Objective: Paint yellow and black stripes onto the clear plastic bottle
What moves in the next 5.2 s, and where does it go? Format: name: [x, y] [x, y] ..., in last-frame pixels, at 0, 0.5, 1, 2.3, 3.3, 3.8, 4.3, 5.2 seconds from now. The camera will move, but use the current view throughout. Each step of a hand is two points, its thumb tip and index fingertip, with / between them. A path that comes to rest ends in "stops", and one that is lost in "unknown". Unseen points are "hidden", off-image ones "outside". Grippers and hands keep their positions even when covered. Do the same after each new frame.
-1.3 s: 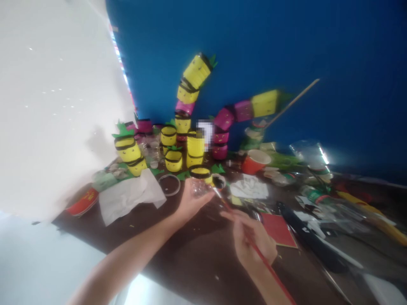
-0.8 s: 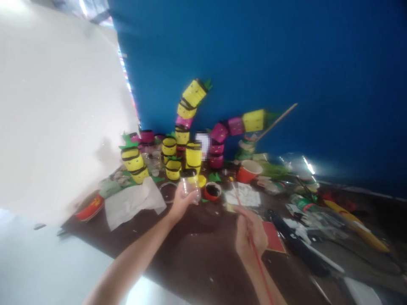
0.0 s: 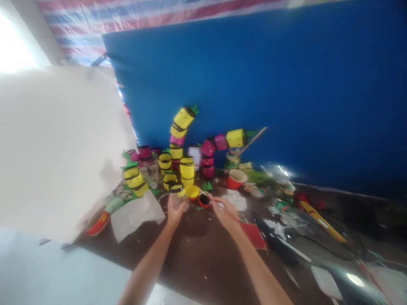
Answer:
clear plastic bottle with yellow and black stripes: [179, 196] [176, 198] [177, 200] [211, 211] [212, 217] stops
red-handled paintbrush: [230, 214] [211, 190] [209, 189] [294, 268] [251, 283] stops
left hand: [184, 201]/[178, 194] [182, 201]/[177, 195] [182, 202]/[177, 197] [221, 223]/[213, 210] [221, 229]/[214, 219] stops
right hand: [213, 201]/[210, 201] [200, 191]/[197, 195] [199, 191]/[197, 196] [265, 240]/[264, 237] [236, 253]/[236, 258] stops

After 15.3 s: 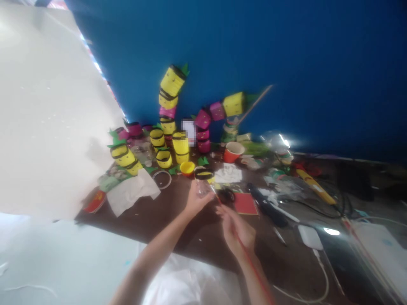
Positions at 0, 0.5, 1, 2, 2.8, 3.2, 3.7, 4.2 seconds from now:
red-handled paintbrush: [238, 239] [239, 240] [236, 239] [236, 240] [235, 241] [233, 242] [230, 242] [228, 243]
right hand: [225, 215]/[221, 205] [228, 218]/[224, 209] [224, 216]/[220, 209] [223, 216]/[219, 209] [223, 218]/[219, 213] [221, 219]/[216, 214] [220, 218]/[215, 213] [220, 220]/[214, 217]

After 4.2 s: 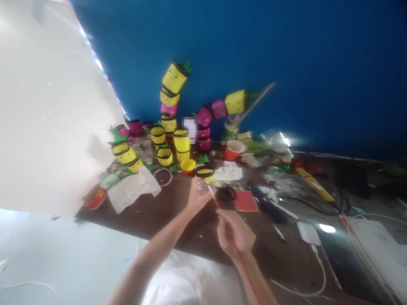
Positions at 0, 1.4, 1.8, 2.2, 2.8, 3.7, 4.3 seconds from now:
red-handled paintbrush: [232, 237] [226, 236] stops
right hand: [223, 216]/[218, 212] [216, 213]/[212, 209] stops

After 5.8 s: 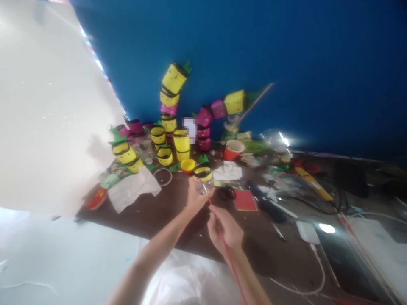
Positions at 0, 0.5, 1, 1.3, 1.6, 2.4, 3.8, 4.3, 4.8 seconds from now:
right hand: [214, 213]/[209, 208] [214, 215]/[210, 209] [219, 220]/[214, 214] stops

